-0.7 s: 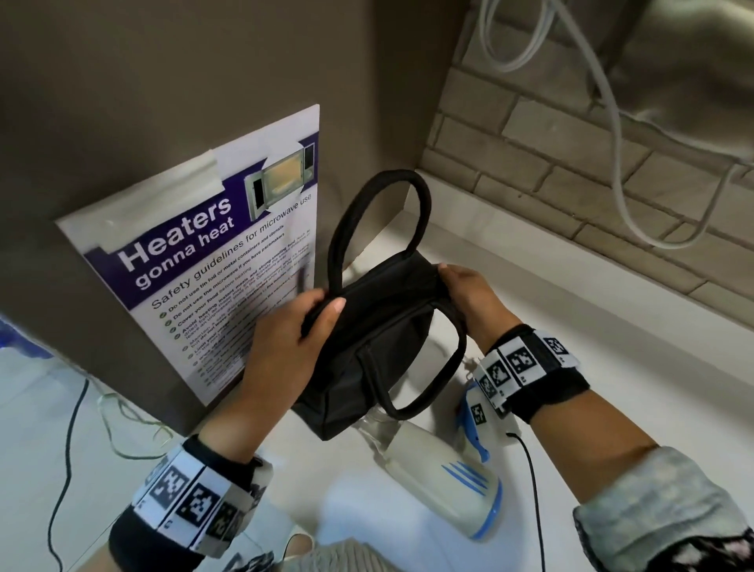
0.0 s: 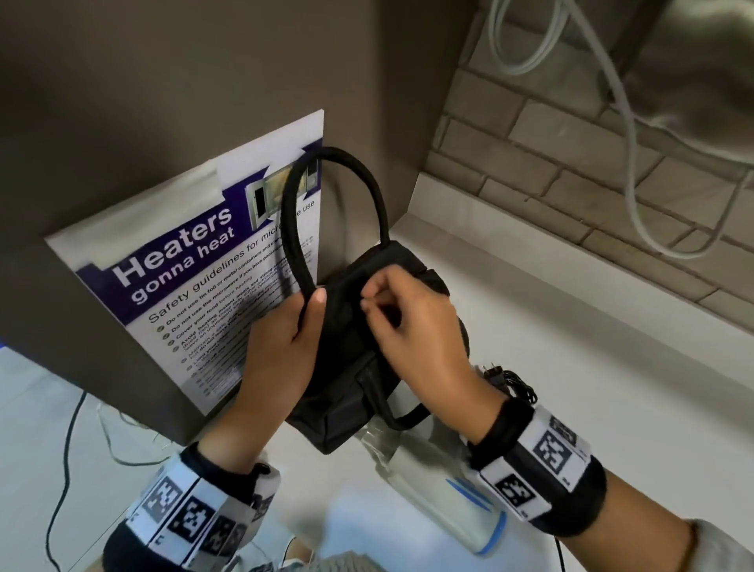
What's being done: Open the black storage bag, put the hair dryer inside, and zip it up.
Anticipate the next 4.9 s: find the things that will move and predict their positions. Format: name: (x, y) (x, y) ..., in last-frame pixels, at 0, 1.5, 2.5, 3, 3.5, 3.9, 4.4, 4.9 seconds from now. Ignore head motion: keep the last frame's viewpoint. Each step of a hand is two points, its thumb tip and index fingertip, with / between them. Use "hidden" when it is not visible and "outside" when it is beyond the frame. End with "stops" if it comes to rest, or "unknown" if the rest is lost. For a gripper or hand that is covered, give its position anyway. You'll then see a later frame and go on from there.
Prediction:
black storage bag with handles: (356, 348) (378, 342) (378, 342) (378, 342) (378, 342) (378, 342) (378, 342) (376, 327)
white and blue hair dryer: (445, 493) (445, 493) (450, 479) (451, 491) (473, 510) (505, 423) (471, 280) (379, 327)
left hand: (321, 291)/(320, 332) (312, 301)/(313, 268) (442, 453)/(422, 481) (470, 461)/(426, 432) (517, 541)/(489, 446) (558, 485)/(538, 366) (404, 309)/(397, 283) (324, 314)/(338, 276)
right hand: (368, 305)/(365, 297) (460, 400)/(444, 394) (480, 406)/(502, 374) (537, 436)/(522, 412) (527, 561)/(499, 499) (512, 474)/(502, 429) (554, 289)/(536, 272) (469, 265)/(433, 241)

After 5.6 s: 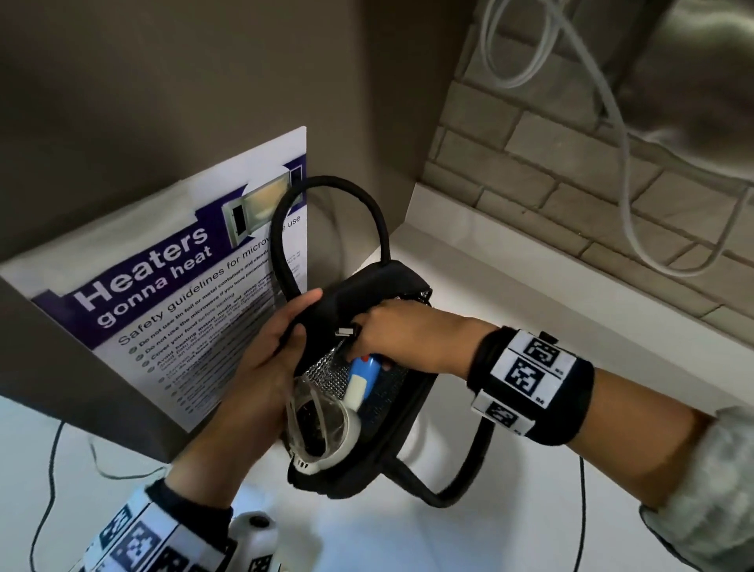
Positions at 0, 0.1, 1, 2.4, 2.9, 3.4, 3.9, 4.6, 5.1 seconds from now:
black storage bag with handles: (359, 377) (359, 374) (364, 381) (362, 371) (361, 366) (385, 366) stops
white and blue hair dryer: (331, 415) (328, 411) (338, 386) hidden hidden hidden hidden hidden hidden
left hand: (305, 329)/(324, 295) (299, 326)/(318, 294) (307, 407)/(332, 324) (319, 396)/(311, 424) (322, 416)/(322, 427) (334, 386)/(321, 421) (353, 397)/(341, 382) (366, 371)/(359, 363) (358, 380)/(346, 376)
right hand: (375, 356)/(346, 357) (373, 353)/(337, 355) (371, 375)/(381, 388) (334, 399)/(346, 385) (324, 397)/(335, 394) (341, 383)/(341, 365) (348, 374)/(348, 375) (380, 352)/(378, 352) (401, 324)/(402, 329)

